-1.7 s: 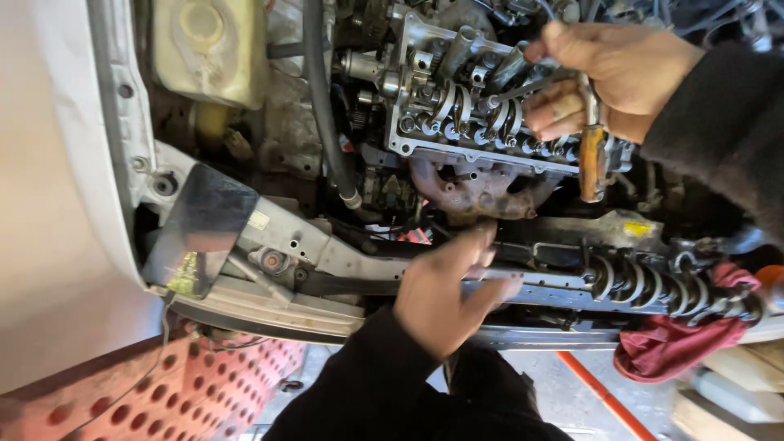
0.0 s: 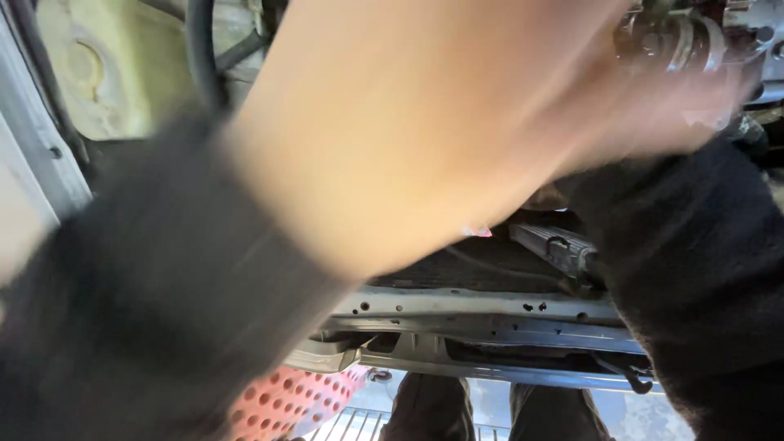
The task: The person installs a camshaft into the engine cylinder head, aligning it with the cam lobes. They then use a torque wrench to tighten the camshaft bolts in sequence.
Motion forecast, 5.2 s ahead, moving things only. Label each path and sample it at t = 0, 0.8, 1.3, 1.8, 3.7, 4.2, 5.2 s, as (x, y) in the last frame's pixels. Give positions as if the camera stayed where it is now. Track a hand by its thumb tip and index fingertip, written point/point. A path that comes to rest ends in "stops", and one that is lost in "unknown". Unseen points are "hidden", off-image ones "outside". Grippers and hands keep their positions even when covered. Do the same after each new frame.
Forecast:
ratchet wrench with orange handle and extension: hidden (410, 109) outside hidden outside stops
steel shaft with rocker arms (camshaft assembly): (668, 43) (668, 43) (668, 43) (668, 43) (668, 43) (392, 85) (418, 77)
left hand: (484, 41)/(425, 59) (458, 183)/(416, 116) unknown
right hand: (424, 28)/(408, 29) (420, 50)/(429, 41) (416, 56)/(419, 41) (448, 45)/(448, 0) (436, 138)/(442, 67) (446, 132)/(446, 55) (430, 139)/(444, 79)

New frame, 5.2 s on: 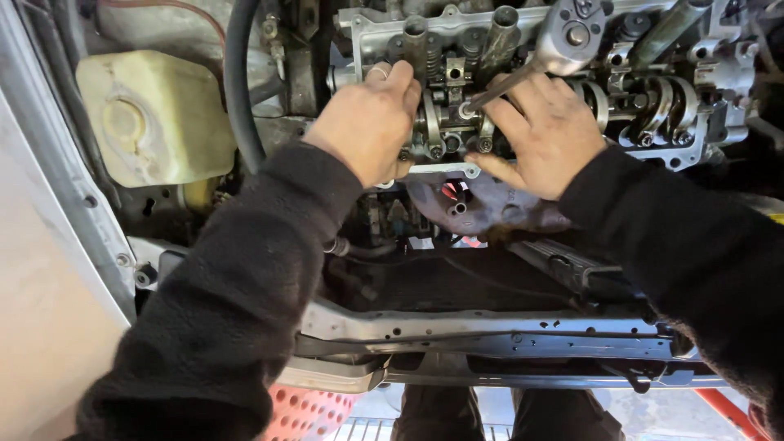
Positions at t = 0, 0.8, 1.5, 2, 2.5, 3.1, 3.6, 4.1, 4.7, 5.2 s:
steel shaft with rocker arms (camshaft assembly): (527, 110) (566, 108) (579, 114) (574, 113) (546, 118) (537, 123) (536, 131) stops
left hand: (400, 163)/(399, 89) (404, 169)/(413, 82) (410, 165)/(398, 105) (411, 175)/(397, 111) (397, 136)/(379, 116) (386, 149)/(380, 129) (384, 145)/(383, 139) (396, 156)/(399, 133) stops
right hand: (472, 158)/(489, 103) (487, 168)/(493, 95) (493, 167)/(498, 98) (493, 166)/(499, 100) (487, 172)/(494, 114) (490, 180)/(482, 113) (495, 182)/(489, 119) (733, 138)/(748, 117) (724, 137)/(733, 119) (746, 122)/(768, 96)

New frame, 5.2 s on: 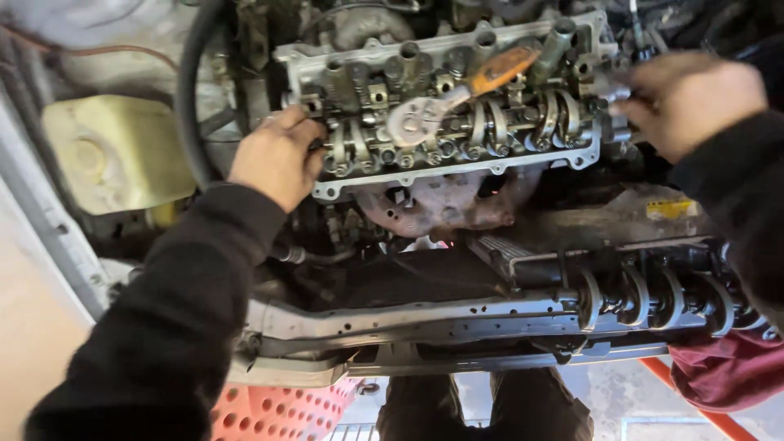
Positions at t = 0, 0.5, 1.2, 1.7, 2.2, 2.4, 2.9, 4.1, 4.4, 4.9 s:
ratchet wrench with orange handle and extension: (459, 94) (448, 119) (385, 64) (361, 94) (390, 98) (351, 158) (335, 150) (258, 122) (211, 145) (284, 121)
left hand: (316, 156)/(316, 134) (404, 138)/(398, 104) (387, 125)/(383, 117) (385, 128)/(388, 119) (389, 134)/(389, 119) (384, 133)/(384, 121) (383, 138)/(381, 128) (341, 124)/(338, 109) (284, 129)/(278, 122) (299, 153)/(298, 141)
right hand: (613, 109)/(628, 85) (469, 140)/(476, 70) (350, 4)/(382, 4) (305, 65)/outside (351, 91)/outside (317, 257)/(289, 172) (300, 250)/(265, 188) (254, 144)/(240, 102) (219, 145)/(194, 130) (246, 111)/(290, 90)

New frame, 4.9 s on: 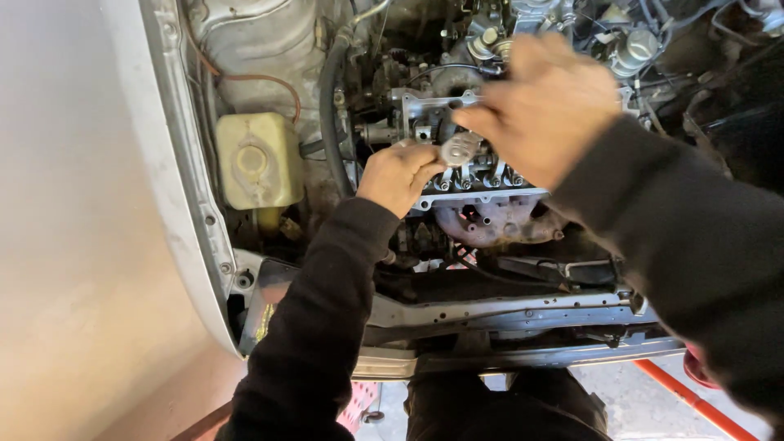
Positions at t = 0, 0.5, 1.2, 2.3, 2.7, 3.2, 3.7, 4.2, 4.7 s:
ratchet wrench with orange handle and extension: (470, 138) (472, 129) (421, 164) (455, 157) (397, 103) (451, 136) (477, 139) (470, 157) (483, 153)
left hand: (442, 168)/(439, 158) (449, 162)/(446, 151) (444, 174)/(446, 154) (441, 171)/(439, 162) (419, 171)/(422, 169) (433, 169)/(431, 162) stops
right hand: (466, 127)/(495, 116) (444, 121)/(476, 93) (419, 200)/(436, 171) (424, 131)/(446, 96) (405, 158)/(424, 118) (414, 147)/(456, 114) (466, 167)/(483, 142) (462, 186)/(489, 165) (470, 178)/(495, 164)

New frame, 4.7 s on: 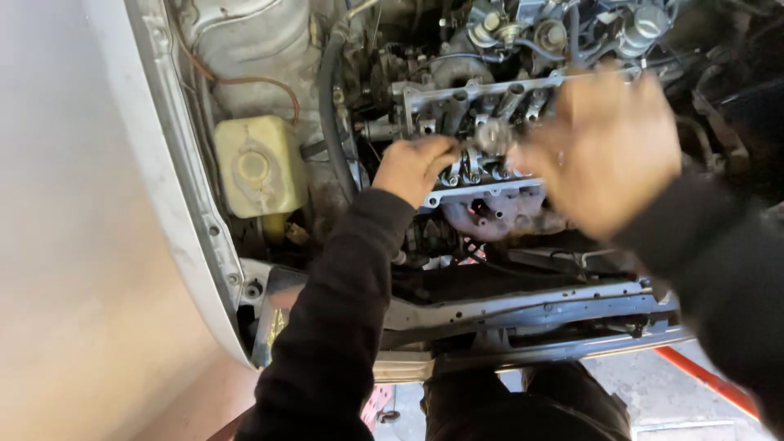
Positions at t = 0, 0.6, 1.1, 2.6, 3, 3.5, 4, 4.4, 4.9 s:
ratchet wrench with orange handle and extension: (512, 137) (497, 99) (496, 74) (637, 145) (651, 111) (658, 129) (619, 161) (596, 166) (528, 161)
left hand: (455, 155)/(453, 146) (461, 161)/(456, 153) (491, 145)/(488, 134) (577, 144)/(582, 128) (590, 133)/(583, 125) (588, 143)/(587, 128) (586, 147)/(586, 135) (574, 158)/(576, 142) (553, 172)/(558, 163)
right hand: (499, 162)/(526, 147) (486, 142)/(494, 73) (519, 141)/(489, 94) (631, 207)/(643, 127) (659, 108)/(681, 41) (664, 146)/(687, 69) (629, 190)/(630, 117) (618, 211)/(618, 116) (610, 194)/(604, 126)

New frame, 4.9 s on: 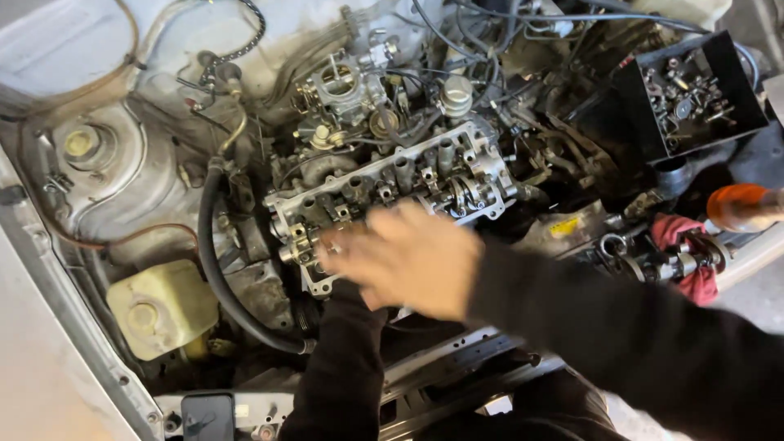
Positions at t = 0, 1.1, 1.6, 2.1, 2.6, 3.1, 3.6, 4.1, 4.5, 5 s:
ratchet wrench with orange handle and extension: (349, 245) hidden hidden (355, 229) (373, 220) (427, 178) (429, 218) (472, 199) (469, 185) (463, 187)
left hand: (398, 231)/(400, 222) (409, 233)/(409, 221) (406, 228)/(409, 221) (402, 228)/(407, 219) (410, 210)/(403, 208) (454, 198)/(451, 190) (454, 214)/(460, 194) (449, 202)/(448, 190) (459, 201)/(454, 191) (456, 204)/(453, 190)
right hand: (385, 271)/(352, 229) (360, 266)/(357, 226) (371, 265)/(362, 225) (361, 277)/(362, 250) (403, 220)/(394, 221) (459, 201)/(445, 193) (448, 263)/(454, 218) (486, 254)/(473, 196) (440, 175)/(440, 124) (458, 206)/(448, 142)

